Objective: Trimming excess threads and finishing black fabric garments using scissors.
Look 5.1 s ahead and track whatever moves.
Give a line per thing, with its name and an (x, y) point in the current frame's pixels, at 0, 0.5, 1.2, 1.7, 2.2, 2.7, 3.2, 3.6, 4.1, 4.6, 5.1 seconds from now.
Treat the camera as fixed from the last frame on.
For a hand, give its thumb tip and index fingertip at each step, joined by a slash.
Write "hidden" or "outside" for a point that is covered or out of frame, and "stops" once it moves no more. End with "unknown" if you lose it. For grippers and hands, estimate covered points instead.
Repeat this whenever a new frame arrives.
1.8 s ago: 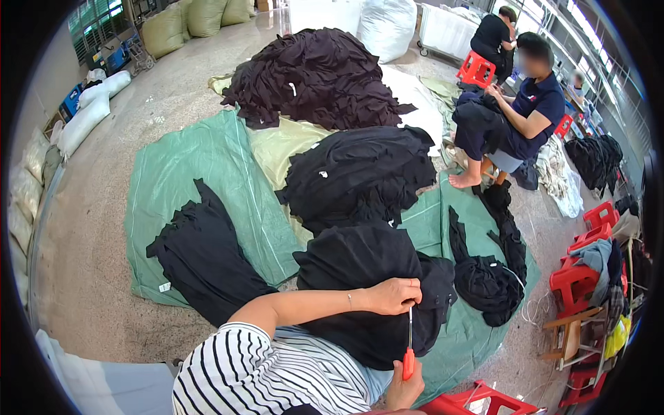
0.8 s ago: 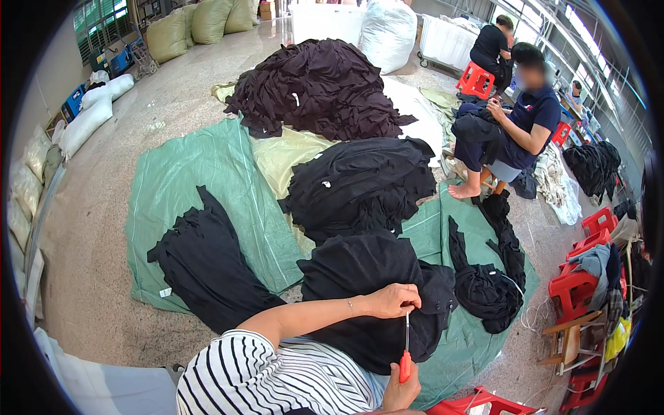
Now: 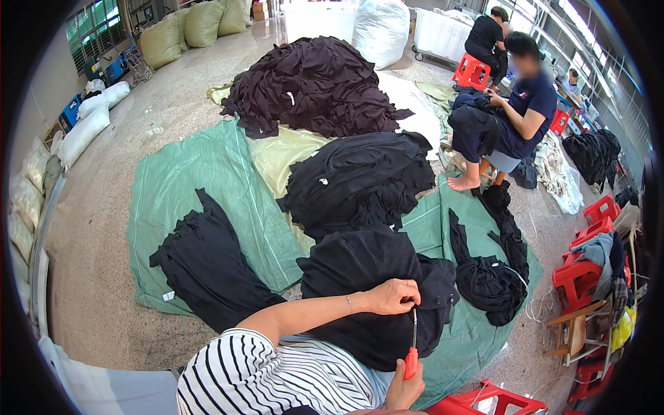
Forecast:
red-handled trimming tool: (412, 355) (413, 358) (428, 358) (395, 381) (405, 391) (417, 384) (461, 394) (482, 394) (477, 396) (491, 354) (470, 343)
black buttoned garment: (365, 278) (365, 311) (372, 307) (359, 311) (362, 309) (377, 306) (382, 314) (372, 286) (383, 317) (193, 188) (219, 263)
left hand: (412, 304)/(416, 302) (414, 297)/(418, 296) (434, 301)/(436, 297) (402, 319)/(402, 313) (406, 321)/(401, 316) (428, 311)/(423, 307) (471, 282)/(468, 276) (412, 377)/(444, 365) (415, 295)/(423, 287) (82, 66)/(91, 66) (243, 274)/(244, 276)
right hand: (399, 361)/(411, 354) (403, 361)/(412, 365) (418, 361)/(424, 368) (386, 384)/(397, 386) (395, 394)/(403, 401) (406, 385)/(416, 386) (450, 393)/(466, 389) (471, 390)/(486, 385) (469, 389)/(485, 386) (480, 349)/(492, 347) (460, 343)/(462, 346)

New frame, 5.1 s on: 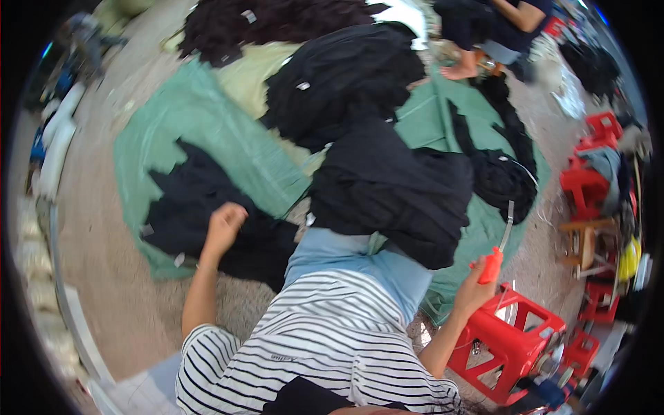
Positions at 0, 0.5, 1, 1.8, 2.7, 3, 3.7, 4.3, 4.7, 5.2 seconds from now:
red-handled trimming tool: (494, 258) (476, 269) (476, 260) (471, 273) (493, 213) (509, 249) (508, 263) (503, 264) (499, 263) hidden
black buttoned garment: (389, 192) (404, 207) (406, 206) (410, 204) (395, 193) (396, 201) (410, 212) (408, 216) (407, 217) (425, 217)
left hand: (241, 213)/(243, 215) (420, 206)/(425, 198) (393, 214)/(398, 201) (363, 185)/(359, 179) (426, 217)/(427, 212) (405, 44)/outside (418, 184)/(423, 174) (415, 205)/(420, 197) (413, 209)/(418, 201) (431, 234)/(454, 181)
right hand: (484, 258)/(485, 260) (468, 269)/(479, 268) (468, 260)/(477, 255) (459, 276)/(470, 273) (475, 219)/(489, 203) (487, 246)/(503, 234) (488, 261)/(506, 251) (484, 260)/(497, 250) (482, 261)/(494, 251) (529, 307)/(545, 300)

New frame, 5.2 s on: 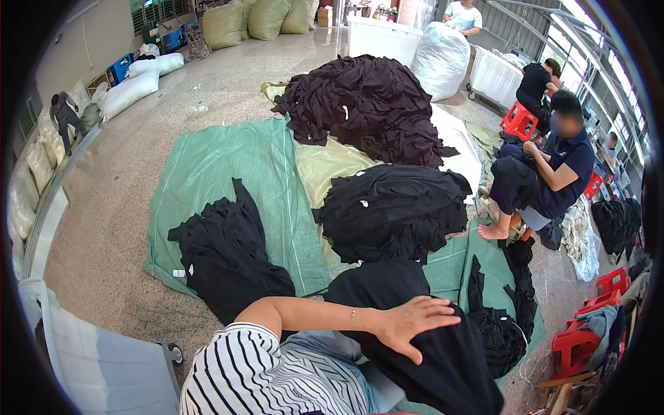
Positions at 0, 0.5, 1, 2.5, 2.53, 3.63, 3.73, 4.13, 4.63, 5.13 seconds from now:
red-handled trimming tool: hidden hidden hidden (483, 404) (481, 404) (443, 413) (442, 408) (408, 394) (409, 388) (434, 397)
black buttoned garment: (420, 342) (424, 354) (439, 357) (410, 319) (409, 320) (403, 332) (406, 333) (392, 336) (390, 337) (386, 343)
left hand: (421, 355)/(456, 319) (426, 392)/(486, 357) (473, 341)/(476, 335) (357, 291)/(371, 284) (351, 295)/(365, 287) (350, 346)/(351, 340) (384, 331)/(388, 329) (420, 333)/(428, 331) (422, 330)/(426, 328) (439, 349)/(442, 351)

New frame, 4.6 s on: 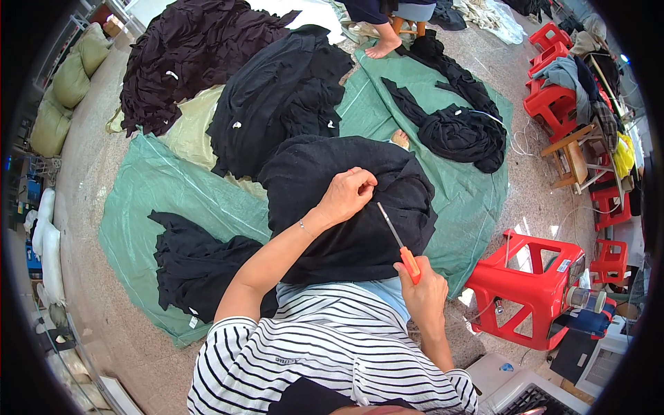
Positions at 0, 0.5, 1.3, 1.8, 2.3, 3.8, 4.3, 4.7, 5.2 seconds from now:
red-handled trimming tool: (407, 255) (439, 246) (447, 243) (445, 244) (382, 256) (362, 256) stops
black buttoned garment: (348, 220) (354, 224) (352, 215) (351, 219) (330, 200) stops
left hand: (370, 189)/(372, 184) (406, 192)/(412, 191) (407, 183)/(406, 179) (410, 184)/(409, 180) (371, 283)/(382, 245) (367, 260)/(377, 244) stops
right hand: (397, 266)/(412, 265) (424, 253)/(438, 239) (430, 257)/(444, 250) (422, 256)/(420, 248) (373, 265)/(366, 264) (374, 264)/(371, 246) stops

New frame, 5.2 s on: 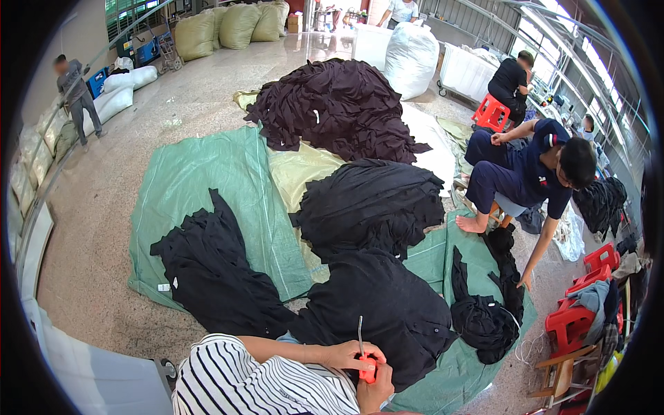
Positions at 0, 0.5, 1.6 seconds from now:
left hand: (371, 368)/(384, 361) (371, 368)/(384, 361) (352, 138)/(326, 85)

